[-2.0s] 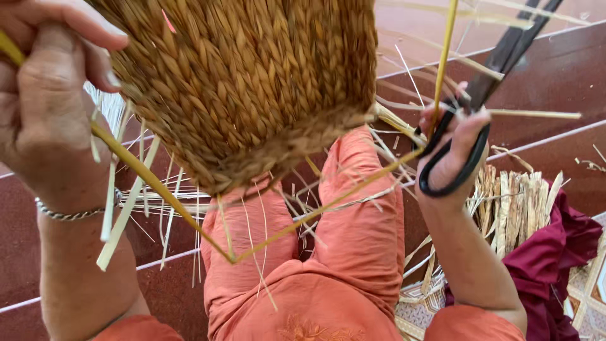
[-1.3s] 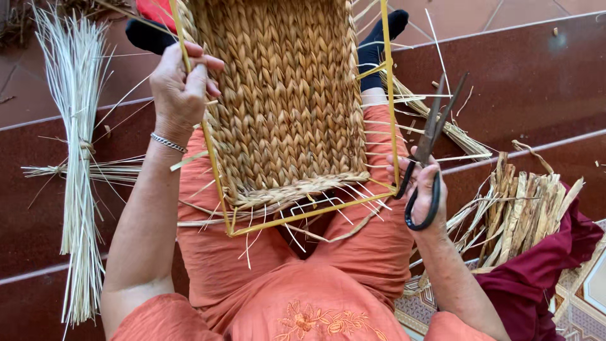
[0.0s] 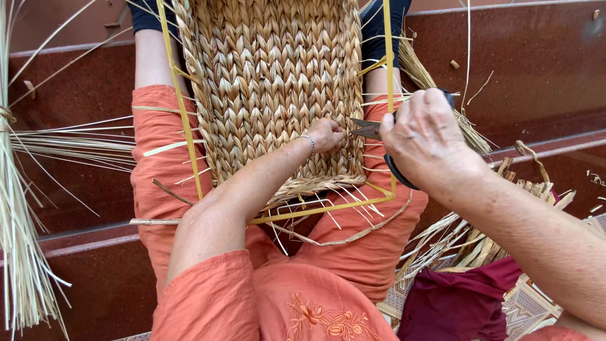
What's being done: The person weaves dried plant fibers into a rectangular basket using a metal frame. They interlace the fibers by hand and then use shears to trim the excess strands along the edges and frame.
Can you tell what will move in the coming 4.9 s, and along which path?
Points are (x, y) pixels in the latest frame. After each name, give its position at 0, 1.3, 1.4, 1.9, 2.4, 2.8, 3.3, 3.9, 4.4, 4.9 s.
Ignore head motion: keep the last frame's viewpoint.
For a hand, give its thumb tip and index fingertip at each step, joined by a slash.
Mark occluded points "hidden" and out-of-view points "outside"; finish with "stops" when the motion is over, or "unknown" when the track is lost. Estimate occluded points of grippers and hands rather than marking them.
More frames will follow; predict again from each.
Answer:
woven basket on yellow metal frame: (279, 85) (284, 91) (285, 90) (286, 90) (283, 91) (281, 94) (283, 94) (291, 91) (286, 94) (280, 95)
black-handled metal shears: (386, 134) (367, 134) (366, 133) (365, 133) (371, 134) (365, 143) (364, 145) (391, 133) (400, 158) (402, 188)
left hand: (348, 134)/(346, 138) (352, 133)/(353, 134) (351, 135)/(353, 133) (352, 136)/(355, 133) (343, 144)/(334, 140) (351, 145)/(349, 145) (337, 155)/(333, 149) (336, 153)/(331, 149) (358, 148)/(356, 152) (342, 189)/(341, 185)
right hand: (400, 137)/(403, 124) (383, 156)/(391, 157) (384, 156)/(395, 155) (389, 159)/(399, 154) (395, 142)/(403, 136) (385, 153)/(396, 148) (374, 167)/(389, 168) (363, 158)/(374, 157) (419, 170)/(415, 140) (419, 215)/(414, 173)

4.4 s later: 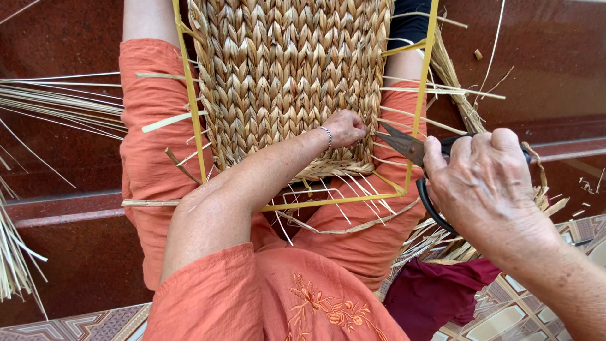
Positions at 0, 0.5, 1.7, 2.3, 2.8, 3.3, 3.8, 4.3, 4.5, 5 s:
woven basket on yellow metal frame: (292, 64) (286, 65) (286, 68) (286, 67) (285, 56) (282, 48) (295, 56) (292, 46) stops
black-handled metal shears: (419, 153) (414, 184) (401, 193) (392, 192) (427, 192) (418, 192) (319, 77) (282, 36) (287, 38) (284, 33)
left hand: (363, 133)/(361, 136) (344, 175)/(343, 170) (343, 165)/(342, 164) (330, 159)/(332, 156) (354, 173)/(348, 166) (342, 169)/(350, 164) (173, 103)/(161, 83) (215, 119)/(190, 85) stops
right hand: (438, 168)/(438, 136) (428, 213)/(430, 170) (409, 224)/(413, 178) (406, 201)/(410, 186) (438, 230)/(446, 185) (422, 227)/(435, 186) (332, 112)/(329, 75) (289, 64)/(289, 32) (292, 65)/(294, 37) (289, 57)/(290, 34)

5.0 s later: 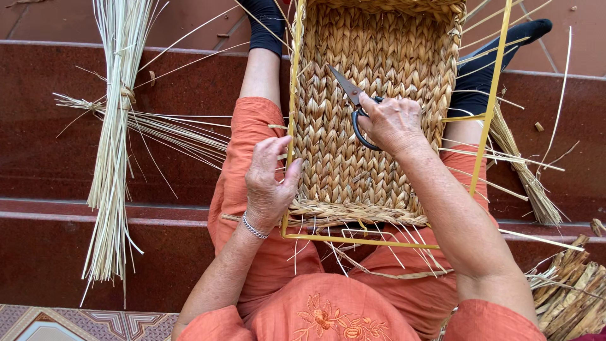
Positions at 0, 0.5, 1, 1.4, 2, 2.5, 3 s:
woven basket on yellow metal frame: (371, 112) (371, 111) (373, 115) (375, 116) (371, 126) (368, 133) (377, 137)
black-handled metal shears: (358, 99) (353, 100) (339, 104) (336, 104) (436, 137) (601, 289) (539, 276)
left hand: (298, 161)/(287, 137) (294, 155)/(288, 127) (294, 154)/(291, 128) (292, 155)/(289, 131) (273, 163)/(244, 130) (327, 244)/(326, 228) (334, 231)/(330, 225)
right hand: (359, 118)/(363, 101) (355, 115)/(364, 106) (339, 111)/(339, 113) (332, 110)/(337, 109) (439, 164)/(444, 133) (584, 299)/(569, 280) (525, 278)/(524, 277)

